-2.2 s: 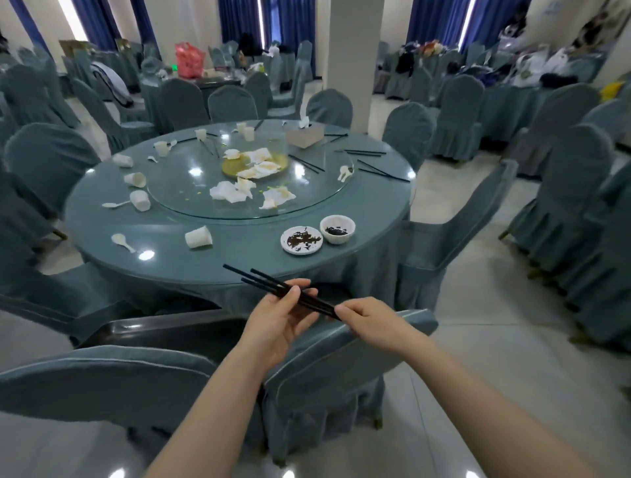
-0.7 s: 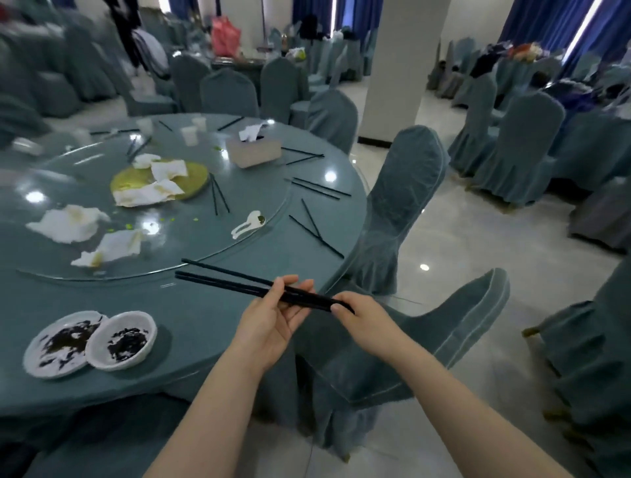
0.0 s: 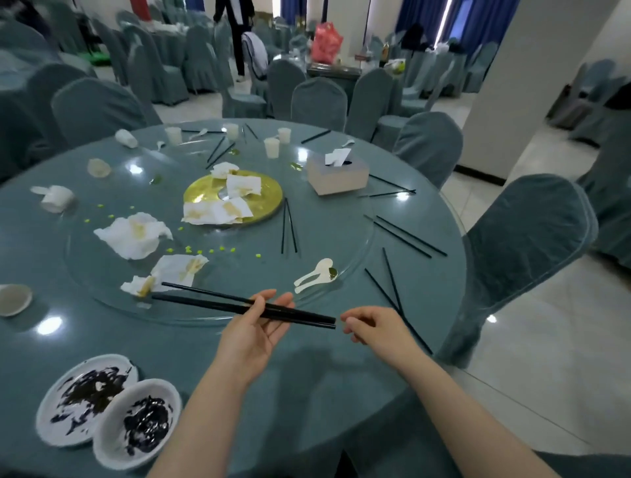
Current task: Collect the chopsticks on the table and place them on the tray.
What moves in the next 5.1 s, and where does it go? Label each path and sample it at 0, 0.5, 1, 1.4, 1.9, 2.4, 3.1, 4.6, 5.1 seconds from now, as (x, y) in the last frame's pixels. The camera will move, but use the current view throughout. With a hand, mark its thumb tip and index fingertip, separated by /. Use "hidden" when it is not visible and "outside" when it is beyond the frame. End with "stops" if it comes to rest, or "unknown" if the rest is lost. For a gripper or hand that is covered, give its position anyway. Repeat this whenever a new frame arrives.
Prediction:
bundle of black chopsticks: (246, 306) (202, 280) (179, 292) (177, 299) (196, 294) (264, 291) (266, 313) outside outside
pair of black chopsticks: (289, 226) (289, 226) (289, 226) (284, 225) (294, 214) (400, 277) (404, 296) outside hidden
pair of black chopsticks: (396, 301) (396, 301) (396, 301) (396, 301) (396, 301) (396, 301) (397, 299) outside hidden
left hand: (262, 297)/(276, 293) (216, 271)/(228, 268) (186, 280)/(199, 277) (185, 290)/(196, 283) (191, 270)/(197, 288) (255, 268)/(268, 272) (263, 290)/(274, 295) outside outside
right hand: (349, 320)/(341, 320) (299, 274)/(295, 271) (279, 236)/(303, 234) (293, 241)/(298, 243) (311, 237)/(308, 235) (405, 299)/(414, 310) (410, 320)/(424, 322) outside outside

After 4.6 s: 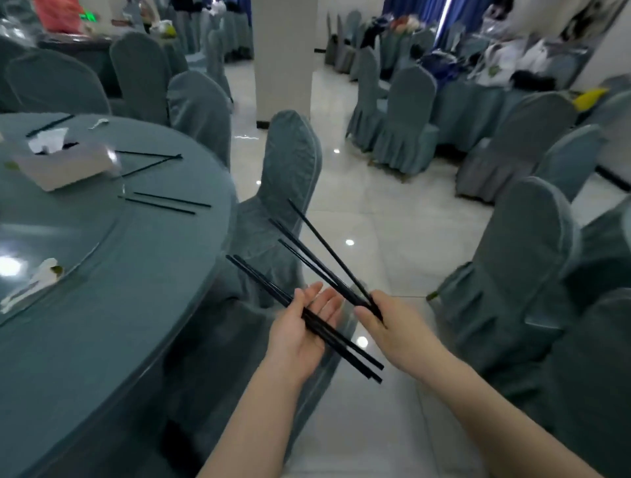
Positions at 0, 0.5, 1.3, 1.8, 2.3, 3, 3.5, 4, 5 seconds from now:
bundle of black chopsticks: (306, 317) (408, 275) (360, 175) (306, 183) (237, 198) (211, 229) (199, 229) (178, 205) (178, 184)
pair of black chopsticks: (166, 203) (166, 203) (166, 203) (166, 203) (166, 203) (167, 204) (159, 221) (168, 179) (170, 160)
pair of black chopsticks: (148, 161) (148, 161) (148, 161) (148, 161) (148, 161) (148, 161) (148, 161) (148, 161) (178, 158)
left hand: (300, 290)/(325, 288) (404, 256)/(426, 257) (355, 159)/(367, 161) (291, 172)/(297, 169) (221, 191)/(220, 181) (190, 229)/(182, 223) (182, 229)/(174, 223) (163, 203)/(157, 194) (166, 182)/(161, 174)
right hand: (352, 307)/(362, 319) (438, 289)/(445, 300) (397, 163)/(384, 171) (324, 159)/(321, 162) (256, 174)/(255, 178) (178, 210)/(184, 200) (194, 208)/(190, 208) (193, 172)/(196, 171) (190, 160)/(194, 160)

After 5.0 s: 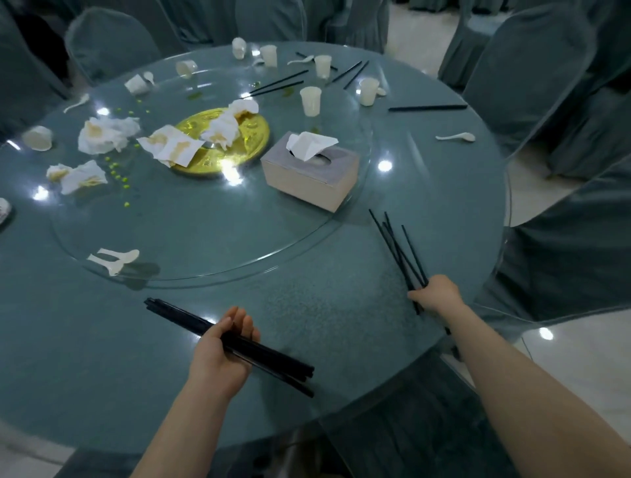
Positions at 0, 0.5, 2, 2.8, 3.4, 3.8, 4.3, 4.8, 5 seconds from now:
bundle of black chopsticks: (231, 342) (253, 383) hidden outside outside outside outside outside (600, 102)
pair of black chopsticks: (396, 262) (380, 321) hidden hidden hidden hidden hidden hidden hidden
pair of black chopsticks: (411, 270) (417, 334) hidden hidden hidden hidden hidden hidden hidden
left hand: (236, 318)/(241, 307) (263, 350)/(271, 350) unknown
right hand: (410, 295)/(420, 299) (420, 390)/(431, 401) unknown

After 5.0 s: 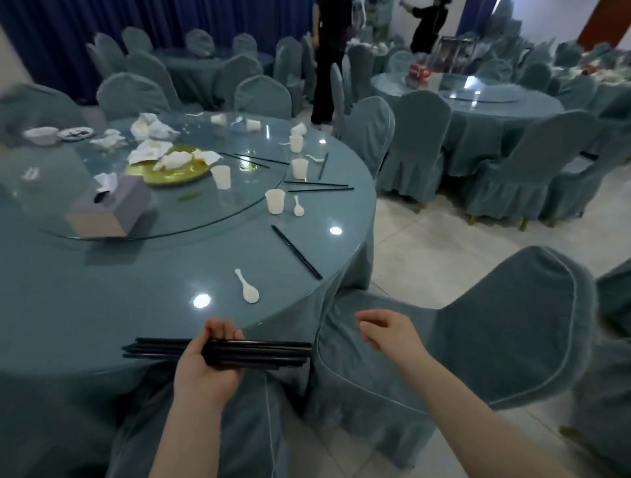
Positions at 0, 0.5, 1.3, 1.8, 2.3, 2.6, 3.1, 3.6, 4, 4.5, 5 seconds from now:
bundle of black chopsticks: (217, 352) (218, 332) (229, 346) (286, 274) (495, 246) outside outside outside (566, 173) (496, 162) (429, 171)
pair of black chopsticks: (297, 251) (297, 251) (301, 251) (315, 216) (491, 219) hidden hidden hidden hidden hidden hidden
left hand: (215, 322)/(217, 318) (204, 313)/(207, 304) (210, 330)/(213, 322) (275, 253)/(286, 248) (487, 209)/(509, 215) outside outside (622, 179)/outside (552, 156)/(566, 160) (478, 154)/(494, 154) (413, 168)/(426, 165)
right hand: (362, 324)/(355, 318) (325, 280)/(326, 279) (321, 273)/(328, 275) (351, 244)/(353, 249) (555, 250)/(547, 255) outside outside outside (612, 155)/(592, 163) (508, 138)/(501, 144) (433, 143)/(430, 146)

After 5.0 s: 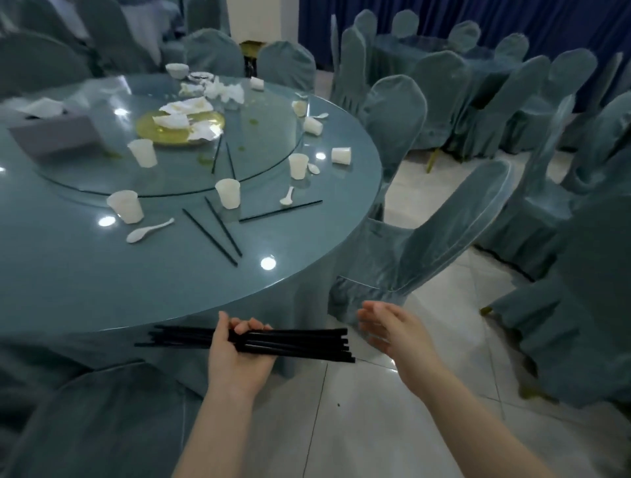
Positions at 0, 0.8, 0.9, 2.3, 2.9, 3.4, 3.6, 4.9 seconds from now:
bundle of black chopsticks: (248, 343) (212, 263) (210, 259) (119, 241) (137, 212) (147, 180) (144, 167) (149, 161)
single black chopstick: (281, 211) (284, 211) (281, 215) (221, 230) hidden hidden hidden hidden
pair of black chopsticks: (217, 232) (217, 232) (217, 232) (218, 228) (216, 166) (237, 137) (229, 135) (232, 144)
left hand: (225, 308)/(233, 327) (194, 251)/(201, 245) (192, 246)/(199, 241) (113, 224)/(111, 220) (131, 196)/(129, 192) (141, 166)/(141, 161) (136, 154)/(135, 149) (143, 149)/(146, 144)
right hand: (374, 304)/(361, 305) (304, 216)/(306, 201) (302, 212)/(303, 203) (245, 241)/(244, 239) (230, 189)/(232, 191) (248, 163)/(245, 167) (237, 157)/(240, 157) (237, 156)/(237, 157)

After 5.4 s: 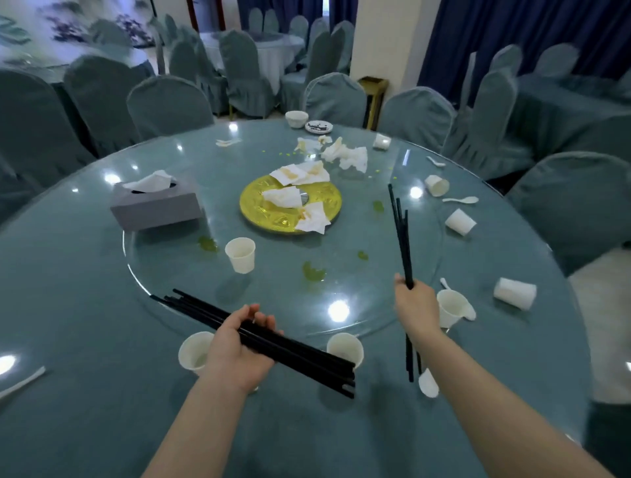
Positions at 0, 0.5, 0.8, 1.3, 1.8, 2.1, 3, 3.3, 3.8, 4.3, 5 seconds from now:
bundle of black chopsticks: (256, 340) (302, 418) (307, 455) outside outside outside outside outside outside outside outside
pair of black chopsticks: (407, 281) (499, 392) (492, 414) (454, 386) (519, 458) hidden hidden hidden hidden hidden hidden
pair of black chopsticks: (406, 286) (504, 392) (504, 417) (462, 389) (530, 468) hidden hidden hidden hidden hidden hidden
left hand: (256, 305)/(259, 307) (305, 375)/(309, 380) (308, 406)/(315, 413) (335, 448)/(342, 460) (502, 448)/(530, 464) outside outside outside outside outside outside
right hand: (399, 274)/(394, 294) (472, 384)/(466, 406) (465, 412)/(486, 438) (472, 432)/(482, 453) outside outside outside outside outside outside outside

